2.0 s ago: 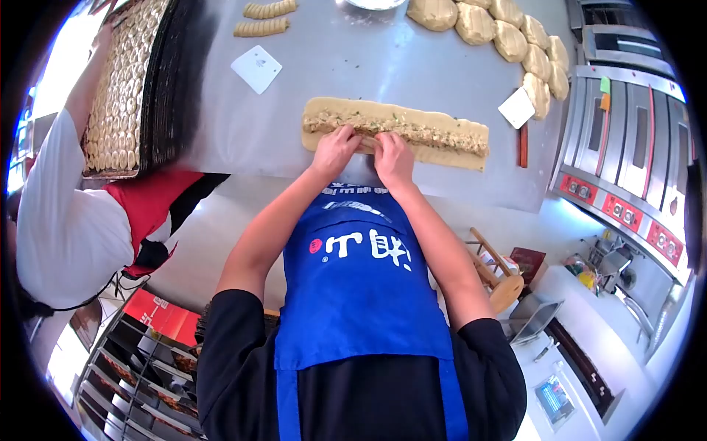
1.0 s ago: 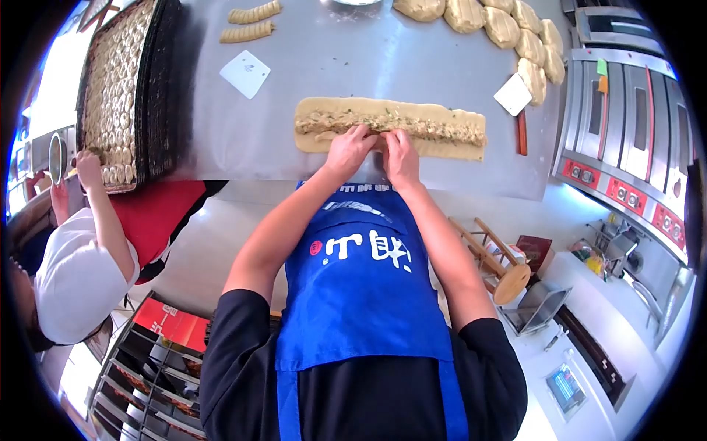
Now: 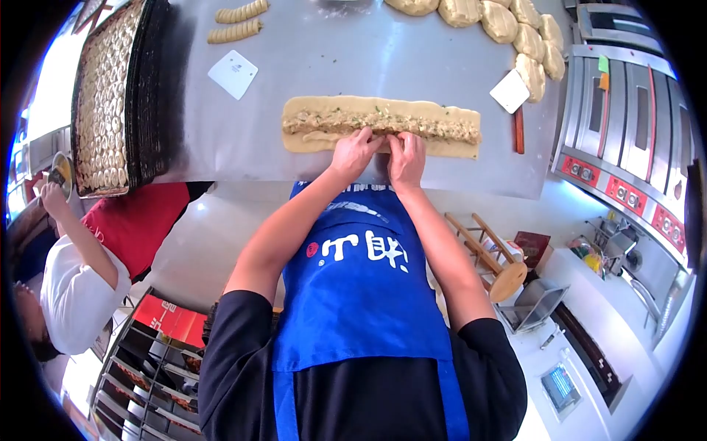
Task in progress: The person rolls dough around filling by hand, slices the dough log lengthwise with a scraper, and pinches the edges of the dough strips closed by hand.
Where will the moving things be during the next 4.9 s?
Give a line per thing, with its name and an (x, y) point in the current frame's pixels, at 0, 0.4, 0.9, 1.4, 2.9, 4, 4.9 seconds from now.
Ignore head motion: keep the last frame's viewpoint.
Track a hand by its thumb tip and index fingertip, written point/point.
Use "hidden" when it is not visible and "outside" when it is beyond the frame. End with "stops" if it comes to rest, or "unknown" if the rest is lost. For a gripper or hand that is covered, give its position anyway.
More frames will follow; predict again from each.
left hand: (373, 148)/(384, 139) (378, 147)/(388, 137) (385, 147)/(393, 137) (382, 153)/(387, 139) (343, 181)/(343, 148) (392, 164)/(383, 142) (338, 174)/(323, 157)
right hand: (392, 146)/(391, 135) (399, 145)/(399, 136) (401, 146)/(399, 138) (398, 156)/(399, 140) (356, 175)/(364, 149) (408, 175)/(403, 158) (390, 173)/(388, 152)

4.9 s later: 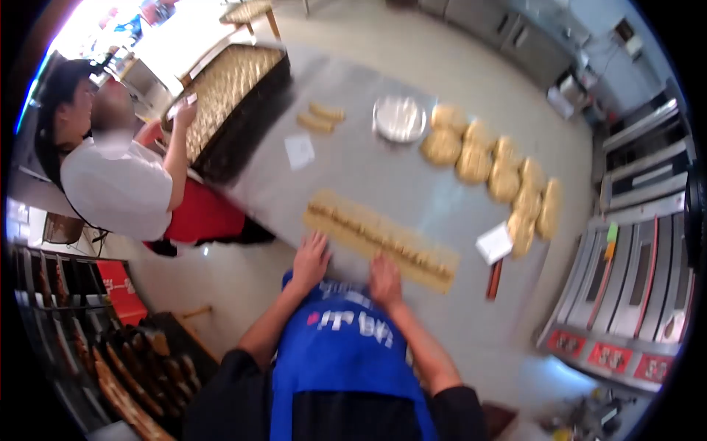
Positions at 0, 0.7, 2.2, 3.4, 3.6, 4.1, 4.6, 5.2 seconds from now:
white plastic dough scraper: (495, 244) (495, 244) (495, 244) (495, 244) (495, 244) (494, 239) (496, 236) (476, 242)
left hand: (329, 253)/(325, 235) (313, 243)/(318, 223) (298, 217)/(300, 209) (317, 223)/(315, 214) (335, 231)/(333, 221) (327, 254)/(321, 244) (328, 256)/(324, 248) (378, 218)/(361, 208)
right hand: (368, 277)/(373, 259) (322, 246)/(336, 230) (365, 264)/(383, 253) (427, 294)/(451, 287) (440, 295)/(465, 287) (492, 244)/(505, 252) (498, 240)/(506, 237) (479, 248)/(478, 240)

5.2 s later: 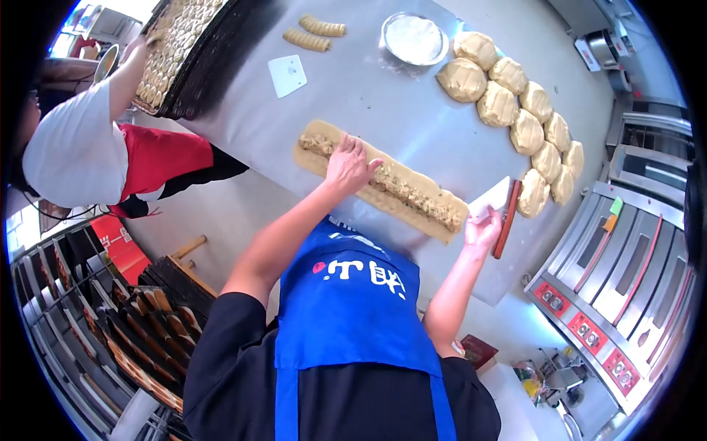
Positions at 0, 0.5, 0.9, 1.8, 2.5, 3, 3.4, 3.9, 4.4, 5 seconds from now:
white plastic dough scraper: (490, 200) (432, 120) (363, 109) (386, 104) (321, 147) (382, 109) (327, 126) (410, 124) (363, 178) (404, 166)
left hand: (382, 160)/(361, 145) (285, 155)/(281, 147) (280, 151)/(277, 147) (319, 147)/(304, 122) (312, 146)/(306, 118) (312, 149)/(303, 118) (311, 151)/(304, 120) (320, 165)/(320, 139) (342, 180)/(356, 151) (370, 193)/(372, 162)
right hand: (492, 207)/(493, 196) (436, 113)/(446, 107) (365, 102)/(372, 94) (386, 98)/(392, 90) (331, 157)/(321, 146) (384, 102)/(391, 94) (333, 135)/(329, 126) (416, 121)/(418, 118) (373, 186)/(360, 173) (407, 176)/(407, 165)

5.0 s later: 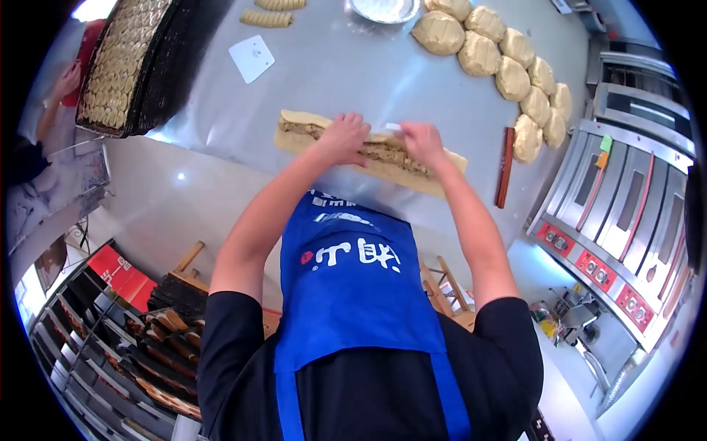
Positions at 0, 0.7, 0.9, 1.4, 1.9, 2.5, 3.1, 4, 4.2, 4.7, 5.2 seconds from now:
long dough strip with filling: (372, 151) (373, 156) (377, 154) (383, 157) (385, 159) (385, 160) (384, 161) (380, 158) (381, 160) (381, 160) (371, 156)
white plastic dough scraper: (394, 129) (423, 140) (437, 173) (460, 151) (486, 144) (487, 130) (487, 130) (487, 130) (484, 121) (460, 162) (425, 147)
left hand: (364, 163)/(361, 131) (399, 176)/(398, 147) (412, 185)/(415, 156) (427, 188)/(432, 162) (443, 193)/(450, 175) (442, 189)/(453, 170) (436, 185)/(450, 152) (410, 184)/(412, 162) (404, 185)/(410, 159) (402, 179)/(403, 147) (392, 165)/(385, 130)
right hand: (399, 139)/(397, 128) (431, 144)/(428, 135) (449, 184)/(443, 175) (469, 145)/(468, 141) (496, 150)/(509, 139) (464, 186)/(468, 178) (459, 166)/(468, 156) (442, 167)/(460, 150) (466, 127)/(500, 114) (457, 158)/(459, 154) (420, 137)/(420, 137)

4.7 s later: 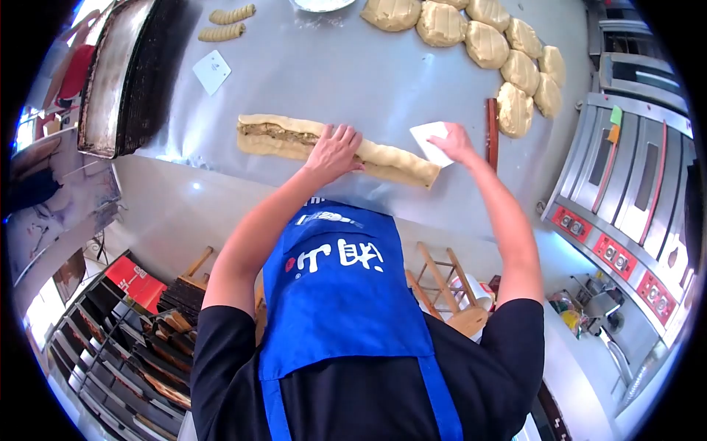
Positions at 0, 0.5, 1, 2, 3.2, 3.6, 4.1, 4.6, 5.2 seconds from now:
long dough strip with filling: (338, 150) (329, 147) (295, 140) (332, 154) (317, 154) (309, 155) (288, 154) stops
white plastic dough scraper: (433, 142) (389, 130) (269, 99) (237, 67) stops
left hand: (364, 167)/(360, 134) (347, 154)/(336, 118) (328, 154)/(322, 130) (330, 166)/(343, 138) (270, 149)/(282, 118) (255, 160)/(258, 127) (242, 152)/(236, 126) (237, 149)/(233, 126) (248, 151)/(229, 122)
right hand: (428, 138)/(432, 134) (380, 120)/(382, 120) (259, 88)/(269, 87) (355, 177)/(358, 149) (284, 150)/(294, 115) (276, 160)/(280, 128) (243, 154)/(237, 124) (254, 148)/(245, 123) (252, 154)/(247, 126)

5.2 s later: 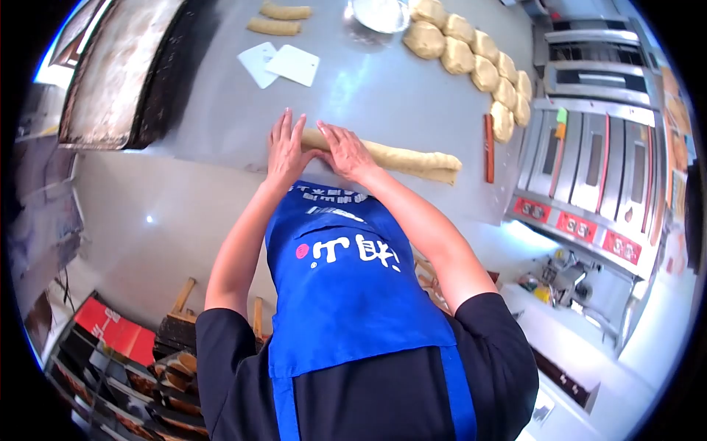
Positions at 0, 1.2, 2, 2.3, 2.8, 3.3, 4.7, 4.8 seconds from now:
long dough strip with filling: (370, 153) (404, 163) (400, 160) (400, 160) (404, 161) (391, 158) (385, 156) (384, 156)
left hand: (316, 150)/(304, 116) (432, 184)/(446, 166) (426, 197)/(431, 184) (427, 198)/(431, 181) (423, 200)/(428, 184) (397, 189)/(399, 170) (344, 151)/(341, 142) (361, 141)/(359, 119)
right hand: (322, 152)/(325, 123) (446, 187)/(453, 170) (445, 198)/(443, 186) (435, 197)/(435, 181) (451, 193)/(452, 184) (408, 187)/(408, 173) (378, 158)/(380, 145) (391, 136)/(398, 124)

